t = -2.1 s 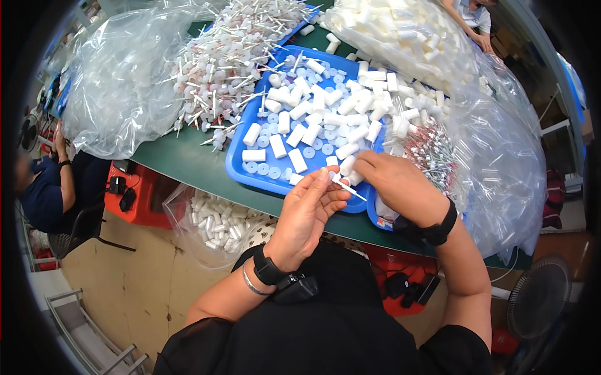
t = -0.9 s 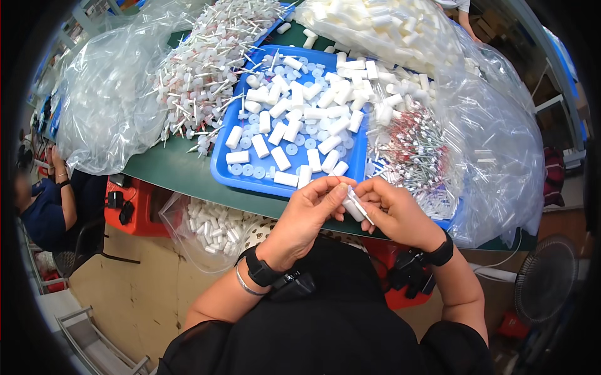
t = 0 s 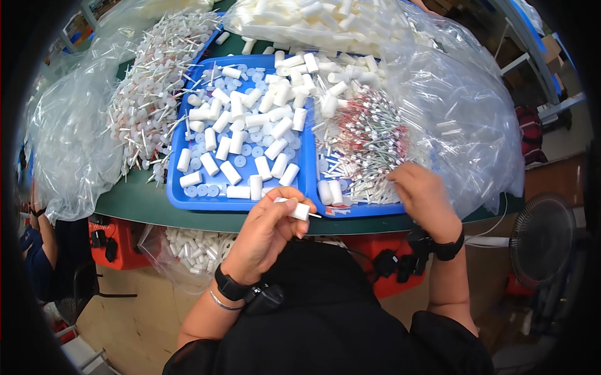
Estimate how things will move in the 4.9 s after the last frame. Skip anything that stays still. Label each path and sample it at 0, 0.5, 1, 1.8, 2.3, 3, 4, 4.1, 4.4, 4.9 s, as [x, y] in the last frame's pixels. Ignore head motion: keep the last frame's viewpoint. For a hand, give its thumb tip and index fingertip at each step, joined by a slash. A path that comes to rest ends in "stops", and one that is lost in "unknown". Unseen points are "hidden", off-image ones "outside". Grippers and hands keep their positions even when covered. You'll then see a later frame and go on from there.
white plastic cylinder: [297, 210] [297, 204] [310, 199] [311, 217] [302, 211] [294, 207] hidden hidden hidden hidden
left hand: [290, 195]/[298, 200] [288, 192]/[299, 197] [300, 188]/[309, 190] [325, 221]/[325, 182] [287, 197]/[311, 176] [267, 197]/[299, 175] [178, 240]/[175, 233] [181, 237]/[178, 230] [245, 175]/[248, 160] [246, 153]/[248, 148]
right hand: [400, 184]/[395, 179] [399, 193]/[397, 185] [367, 203]/[367, 184] [311, 227]/[305, 209] [301, 219]/[299, 200] [290, 217]/[289, 204] [364, 176]/[359, 170] [364, 176]/[359, 169] [361, 166]/[362, 159] [359, 157]/[358, 148]

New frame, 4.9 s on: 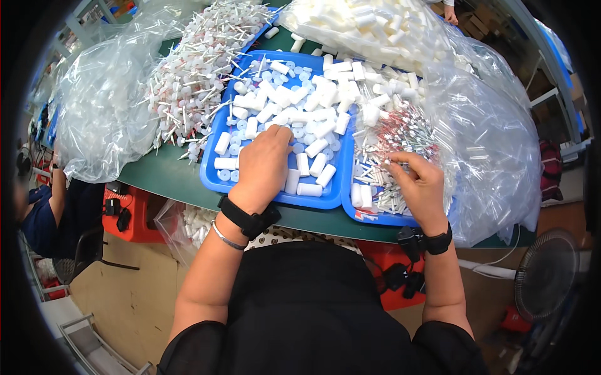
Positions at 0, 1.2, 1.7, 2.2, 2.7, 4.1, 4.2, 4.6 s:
thin wire pin with white head: [398, 164] [351, 186] [347, 192] [335, 191] [349, 197] [344, 188] [351, 193] [351, 196]
translucent round cap: hidden [330, 181] [343, 193] [313, 176] [334, 184] [331, 182] [340, 186] [347, 192]
left hand: [285, 148]/[288, 142] [322, 179]/[332, 171] [333, 186]/[345, 190] [300, 166]/[318, 177] [322, 176]/[339, 175] [322, 178]/[331, 176] [330, 183]/[340, 182] [334, 189]/[345, 188]
right hand: [393, 168]/[394, 159] [366, 194]/[369, 190] [359, 200]/[356, 193] [399, 195]/[400, 187] [390, 206]/[392, 202] [366, 202]/[370, 196] [362, 203]/[363, 196] [352, 207]/[353, 198]

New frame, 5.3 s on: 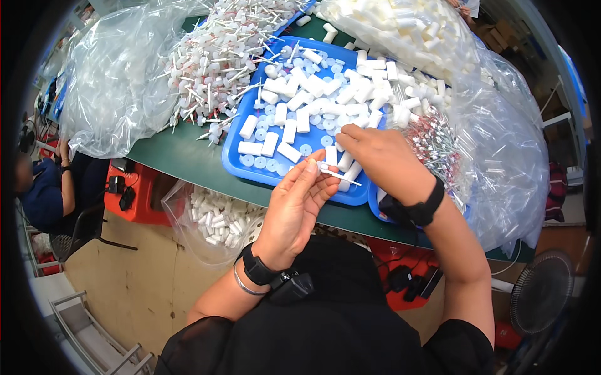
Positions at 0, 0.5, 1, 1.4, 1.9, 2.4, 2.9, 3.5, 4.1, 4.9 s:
white plastic cylinder: [342, 143] [358, 150] [371, 211] [365, 220] [337, 210] [337, 198] [350, 224] [354, 215] [342, 206] [333, 213]
thin wire pin with white head: [340, 177] [356, 171] [376, 216] [367, 215] [355, 214] hidden hidden hidden hidden hidden
translucent round cap: [321, 167] [340, 159] [364, 198] [354, 207] [317, 203] [315, 196] hidden hidden hidden hidden
left hand: [310, 161]/[323, 152] [332, 157]/[346, 149] [356, 190]/[368, 192] [361, 211]/[365, 191] [328, 199]/[344, 201] [330, 187]/[340, 186] [359, 221]/[375, 200] [343, 196]/[368, 184] [324, 183]/[361, 176] [311, 179]/[350, 176]
right hand: [359, 152]/[350, 144] [365, 165]/[362, 145] [379, 207]/[372, 200] [373, 206]/[370, 202] [364, 147]/[377, 145] [358, 213]/[362, 195] [354, 232]/[356, 216] [351, 219]/[357, 207] [337, 211]/[342, 194] [344, 197]/[319, 218]

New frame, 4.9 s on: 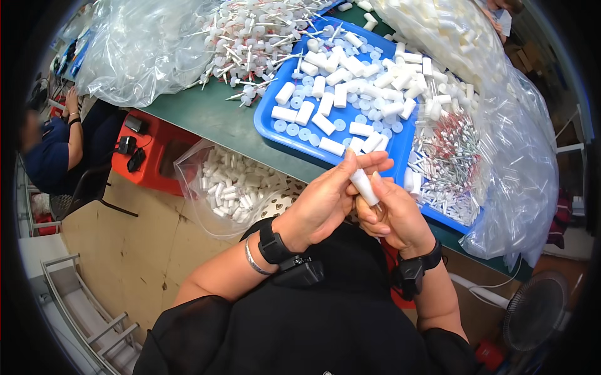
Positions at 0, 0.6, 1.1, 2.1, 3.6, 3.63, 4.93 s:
white plastic cylinder: [364, 187] [219, 179] hidden hidden hidden hidden hidden
thin wire pin with white head: hidden hidden hidden [420, 188] [401, 191] [401, 192] [398, 177]
translucent round cap: hidden hidden hidden [396, 175] [397, 186] [396, 185] [382, 164]
left hand: [348, 150]/[383, 156] [198, 156]/[224, 155] [375, 152]/[380, 141] [388, 168]/[400, 166] [391, 177]/[399, 182] [388, 175]/[396, 180] [377, 155]/[386, 158]
right hand: [377, 173]/[349, 192] [366, 209]/[374, 187] [444, 190]/[446, 186] [429, 198]/[434, 195] [413, 196]/[414, 191] [414, 195]/[414, 189] [424, 195]/[428, 191]

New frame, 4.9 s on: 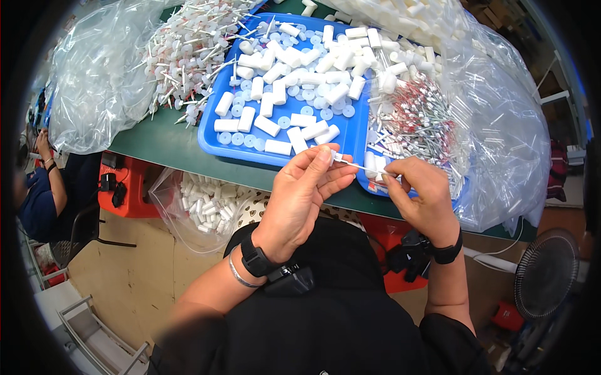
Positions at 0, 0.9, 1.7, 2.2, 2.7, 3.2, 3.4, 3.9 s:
white plastic cylinder: [380, 167] hidden [384, 168] [384, 169] [372, 181] [369, 185] [367, 184] [354, 188]
thin wire pin with white head: [354, 165] [361, 170] [358, 172] [376, 197] [371, 192] [377, 185] [376, 189] [372, 200]
translucent round cap: [332, 156] [347, 165] [339, 161] [348, 167] [356, 173] [357, 174] [359, 179] [339, 177]
left hand: [323, 148]/[338, 147] [341, 161]/[354, 155] [331, 154]/[347, 151] [363, 175]/[375, 170] [347, 166]/[359, 169] [352, 174]/[363, 165] [356, 185]/[365, 167] [358, 177]/[358, 170]
right hand: [390, 179]/[392, 174] [373, 175]/[372, 179] [385, 174]/[388, 152] [383, 178]/[382, 166] [372, 189]/[384, 185] [370, 193]/[381, 184] [372, 188]/[375, 181] [458, 175]/[463, 168]

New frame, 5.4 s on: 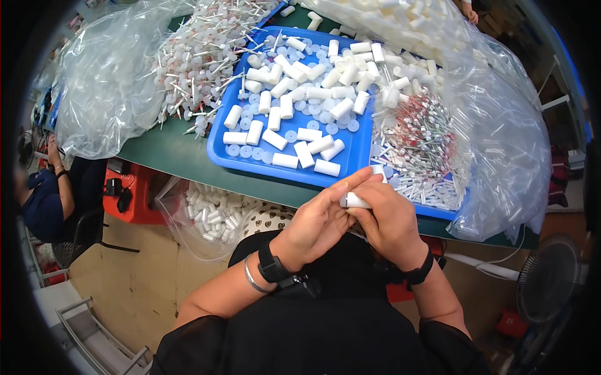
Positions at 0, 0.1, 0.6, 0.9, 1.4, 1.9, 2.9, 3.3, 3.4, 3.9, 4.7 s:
white plastic cylinder: [356, 200] [351, 204] [346, 198] [341, 198] [337, 199] [239, 218] hidden hidden hidden hidden hidden
thin wire pin with white head: hidden hidden hidden hidden hidden hidden [393, 179] [362, 192] [362, 195] [358, 196] [359, 200]
translucent round cap: hidden hidden hidden hidden hidden hidden [301, 131] [333, 181] [334, 182] [350, 195] [340, 184]
left hand: [346, 183]/[371, 172] [343, 187]/[369, 173] [328, 174]/[362, 166] [320, 174]/[358, 168] [314, 174]/[347, 168] [217, 182]/[241, 205] [305, 146]/[303, 130] [321, 180]/[340, 170] [320, 178]/[340, 171] [339, 194]/[354, 187] [330, 178]/[347, 181]
right hand: [354, 212]/[359, 191] [349, 212]/[354, 194] [340, 209]/[346, 188] [334, 206]/[340, 190] [344, 194]/[329, 205] [320, 220]/[323, 198] [399, 180]/[406, 177] [375, 200]/[381, 195] [376, 201]/[381, 197] [366, 203]/[370, 201] [412, 174]/[409, 169]

